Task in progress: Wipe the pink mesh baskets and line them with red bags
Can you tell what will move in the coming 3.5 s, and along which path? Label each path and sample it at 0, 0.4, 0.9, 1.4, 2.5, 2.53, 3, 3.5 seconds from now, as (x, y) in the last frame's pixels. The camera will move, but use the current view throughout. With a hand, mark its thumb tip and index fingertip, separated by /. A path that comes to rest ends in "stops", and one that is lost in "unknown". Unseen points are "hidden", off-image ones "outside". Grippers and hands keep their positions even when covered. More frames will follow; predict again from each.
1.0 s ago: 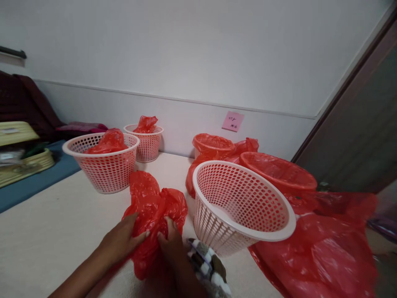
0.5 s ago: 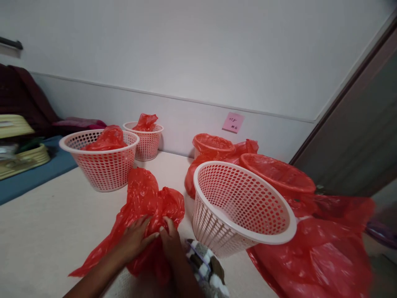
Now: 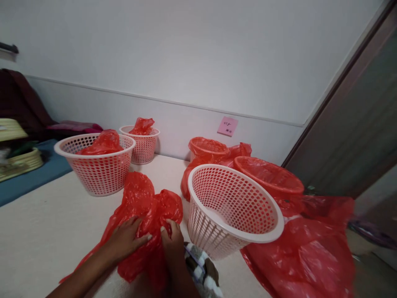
red plastic bag: (143, 222) (145, 221) (142, 215) (143, 214) (150, 211) (150, 211) (150, 209) (146, 211)
left hand: (149, 233)/(144, 215) (153, 236)/(148, 214) (157, 240)/(156, 221) (155, 235)/(157, 217) (156, 220)/(155, 211) (156, 220)/(155, 211) (156, 223)/(157, 211) (153, 241)/(155, 231)
right hand: (165, 228)/(164, 220) (169, 228)/(168, 219) (163, 233)/(164, 222) (163, 235)/(163, 222) (167, 232)/(171, 218) (167, 232)/(170, 218) (170, 232)/(173, 216) (162, 240)/(160, 222)

